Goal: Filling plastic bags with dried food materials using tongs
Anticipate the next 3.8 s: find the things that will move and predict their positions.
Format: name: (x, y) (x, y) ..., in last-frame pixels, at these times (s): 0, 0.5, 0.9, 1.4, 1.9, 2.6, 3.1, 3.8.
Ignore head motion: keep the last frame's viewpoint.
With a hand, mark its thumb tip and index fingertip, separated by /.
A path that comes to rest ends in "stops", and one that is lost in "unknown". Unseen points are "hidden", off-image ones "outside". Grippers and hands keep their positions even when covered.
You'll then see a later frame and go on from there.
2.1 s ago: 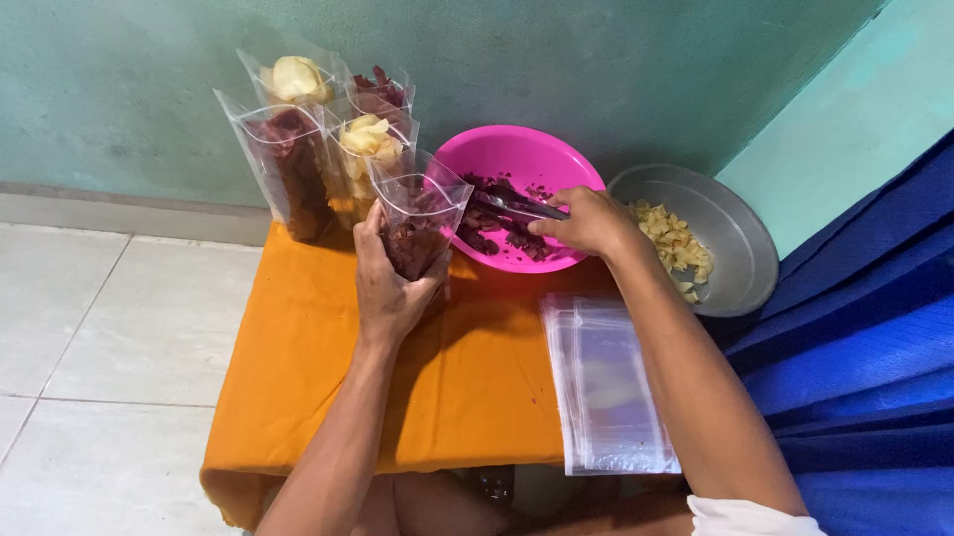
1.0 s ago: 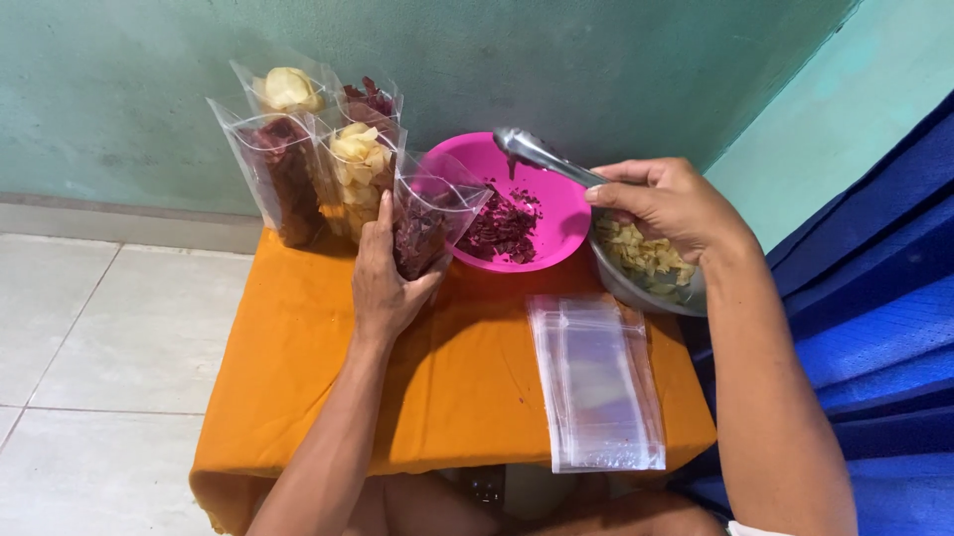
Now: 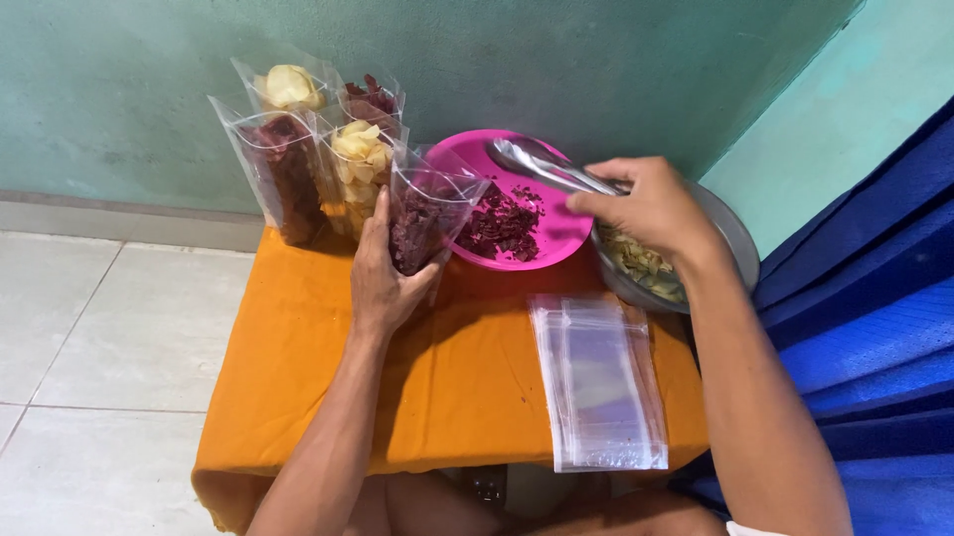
clear plastic pouch of purple chips: (425, 222) (419, 221) (417, 223) (416, 223) (430, 222) (433, 221) (424, 225) (400, 236)
metal tongs: (555, 170) (544, 229) (520, 220) (514, 209) (547, 199) (530, 182) (548, 162) (509, 220)
left hand: (442, 261)/(380, 188) (437, 264)/(378, 189) (437, 263)/(377, 191) (441, 262)/(377, 193) (446, 264)/(385, 188) (447, 266)/(390, 189) (447, 265)/(383, 189) (438, 260)/(367, 212)
right hand: (552, 211)/(580, 185) (540, 258)/(553, 238) (521, 241)/(535, 218) (517, 238)/(529, 224) (558, 222)/(565, 208) (569, 226)/(570, 194) (574, 201)/(584, 178) (511, 247)/(525, 230)

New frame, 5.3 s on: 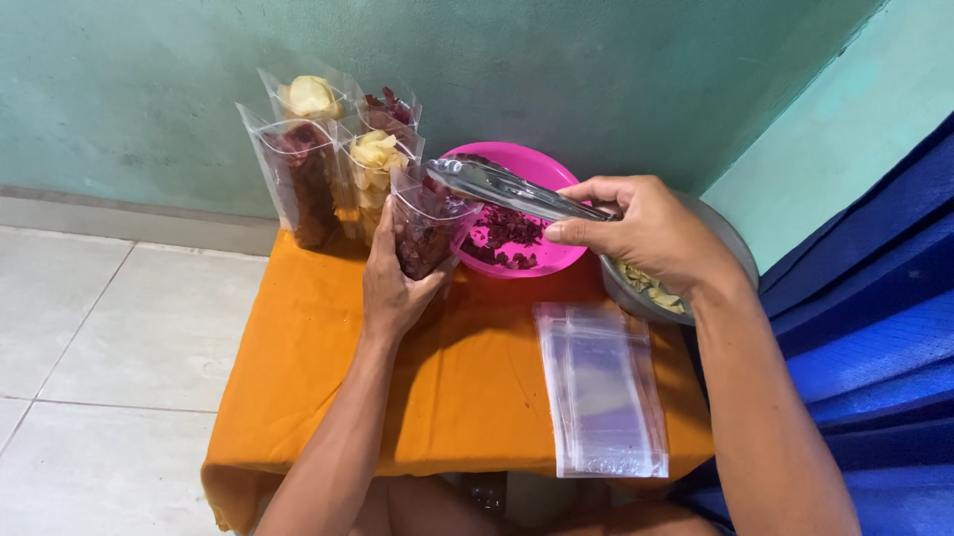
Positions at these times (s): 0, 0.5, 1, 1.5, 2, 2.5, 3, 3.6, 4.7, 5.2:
clear plastic pouch of purple chips: (428, 228) (427, 234) (429, 243) (460, 275) (486, 268) (483, 277) (492, 284) (434, 254) (443, 249) (439, 244)
metal tongs: (516, 194) (544, 236) (524, 244) (524, 244) (524, 244) (524, 244) (524, 244) (524, 244) (586, 218) (553, 241)
left hand: (456, 266)/(391, 196) (460, 270)/(398, 210) (430, 269)/(401, 242) (486, 317)/(440, 272) (444, 298)/(445, 295) (508, 314)/(463, 232) (527, 316)/(503, 269) (476, 272)/(420, 208) (463, 254)/(444, 207) (456, 254)/(434, 210)
right hand: (551, 235)/(552, 191) (549, 264)/(564, 243) (545, 250)/(555, 234) (510, 304)/(497, 301) (512, 318)/(502, 323) (508, 326)/(499, 317) (515, 327)/(509, 316) (523, 288)/(516, 278) (606, 228)/(607, 216) (573, 246)/(571, 239)

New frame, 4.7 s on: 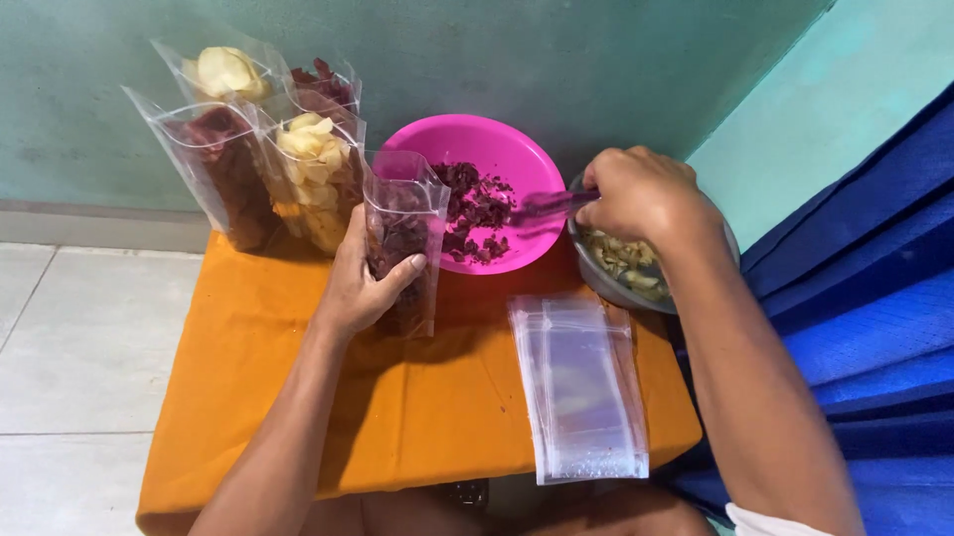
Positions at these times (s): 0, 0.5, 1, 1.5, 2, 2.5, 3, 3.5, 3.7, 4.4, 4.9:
clear plastic pouch of purple chips: (401, 250) (397, 244) (395, 244) (395, 247) (369, 248) (383, 261) (398, 254) (401, 250) (396, 248) (375, 251) (372, 249)
metal tongs: (562, 204) (527, 235) (538, 233) (520, 207) (489, 205) (502, 207) (514, 182) (500, 197) (510, 177) (476, 219) (479, 204)
left hand: (425, 256)/(399, 201) (417, 255)/(389, 205) (414, 254)/(387, 207) (418, 256)/(386, 208) (372, 243)/(350, 184) (392, 259)/(370, 206) (408, 254)/(386, 205) (408, 263)/(389, 199) (402, 260)/(383, 196) (378, 244)/(362, 194) (376, 244)/(361, 194)
right hand: (585, 215)/(585, 201) (549, 241)/(546, 230) (565, 229)/(569, 217) (543, 228)/(556, 212) (501, 240)/(513, 229) (508, 239)/(513, 230) (572, 221)/(567, 203) (567, 233)/(557, 221) (573, 216)/(566, 207) (480, 256)/(501, 237) (498, 241)/(505, 221)

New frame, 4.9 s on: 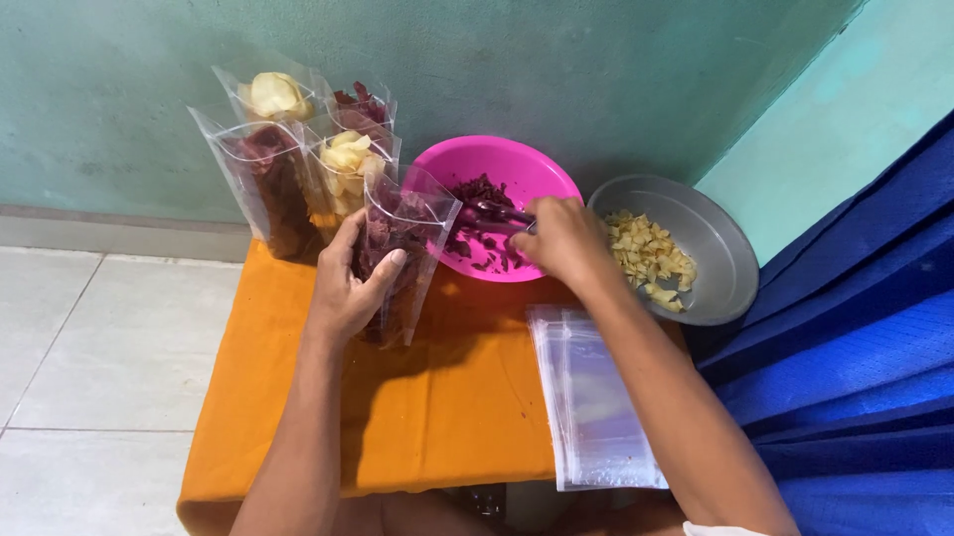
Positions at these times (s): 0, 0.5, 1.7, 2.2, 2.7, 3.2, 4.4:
clear plastic pouch of purple chips: (400, 258) (402, 258) (400, 261) (399, 256) (402, 257) (409, 266) (419, 259)
metal tongs: (499, 217) (529, 208) (501, 229) (502, 222) (494, 223) (517, 230) (517, 197)
left hand: (403, 252)/(390, 206) (402, 254)/(388, 208) (401, 254)/(387, 210) (402, 253)/(387, 208) (404, 253)/(389, 210) (410, 258)/(395, 214) (423, 264)/(406, 211)
right hand: (517, 253)/(524, 234) (549, 227)/(557, 207) (506, 253)/(518, 242) (518, 239)/(527, 225) (502, 244)/(509, 227) (534, 249)/(537, 244) (572, 233)/(569, 215)

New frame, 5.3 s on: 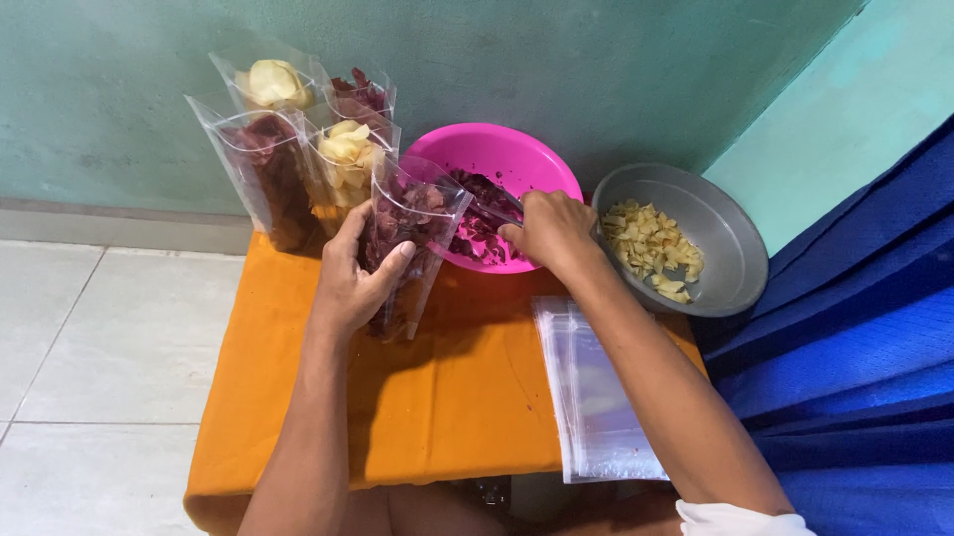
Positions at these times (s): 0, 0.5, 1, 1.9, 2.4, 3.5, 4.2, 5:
clear plastic pouch of purple chips: (407, 247) (410, 247) (422, 249) (421, 242) (403, 239) (410, 237) (416, 233) (324, 268)
metal tongs: (499, 211) (508, 218) (543, 171) (521, 148) (511, 214) (535, 191) (489, 183) (506, 299)
left hand: (411, 244)/(393, 200) (412, 244)/(394, 201) (424, 247)/(403, 200) (428, 253)/(400, 198) (416, 249)/(378, 201) (419, 249)/(385, 197) (425, 249)/(390, 190) (356, 278)/(298, 238)
right hand: (505, 231)/(526, 216) (515, 240)/(525, 225) (586, 208)/(583, 196) (566, 198)/(566, 181) (512, 236)/(523, 212) (567, 220)/(569, 209) (552, 226)/(547, 195) (518, 241)/(522, 248)

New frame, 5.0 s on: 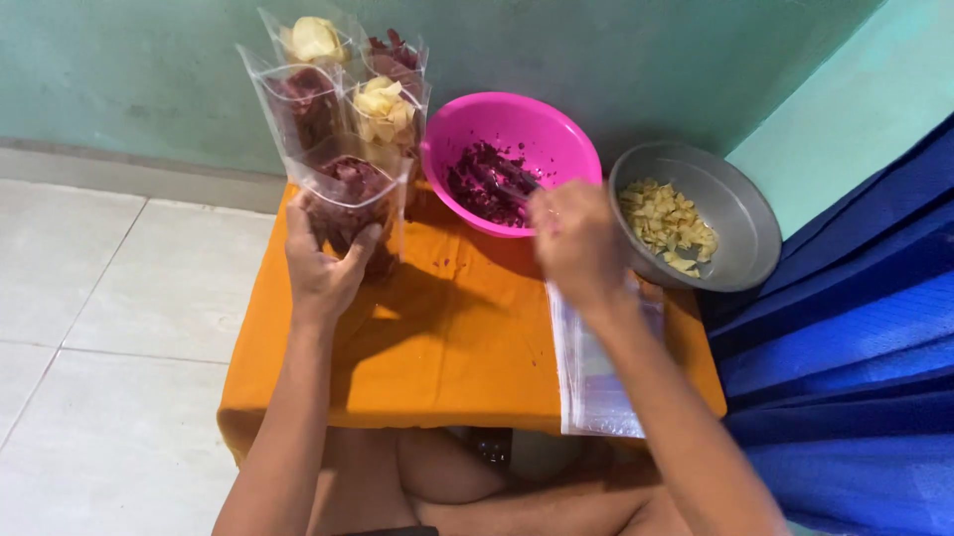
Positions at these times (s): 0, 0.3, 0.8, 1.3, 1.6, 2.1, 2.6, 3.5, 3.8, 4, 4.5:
clear plastic pouch of purple chips: (353, 213) (343, 220) (353, 214) (356, 216) (358, 214) (373, 214) (385, 216) (382, 205) (427, 229) (460, 243) (476, 245)
left hand: (382, 225)/(331, 184) (367, 224)/(310, 184) (372, 230)/(324, 186) (378, 235)/(327, 185) (376, 235)/(320, 182) (390, 239)/(331, 176) (404, 245)/(344, 179) (397, 236)/(343, 188) (437, 264)/(408, 229) (466, 277)/(432, 229) (506, 240)/(475, 206)
right hand: (536, 203)/(539, 211) (435, 280)/(423, 269) (490, 287)/(484, 290) (437, 269)/(425, 266) (431, 143)/(424, 137) (475, 247)/(467, 238) (488, 244)/(487, 246) (488, 230)/(483, 219) (438, 313)/(452, 243) (443, 315)/(463, 265) (451, 302)/(494, 232)

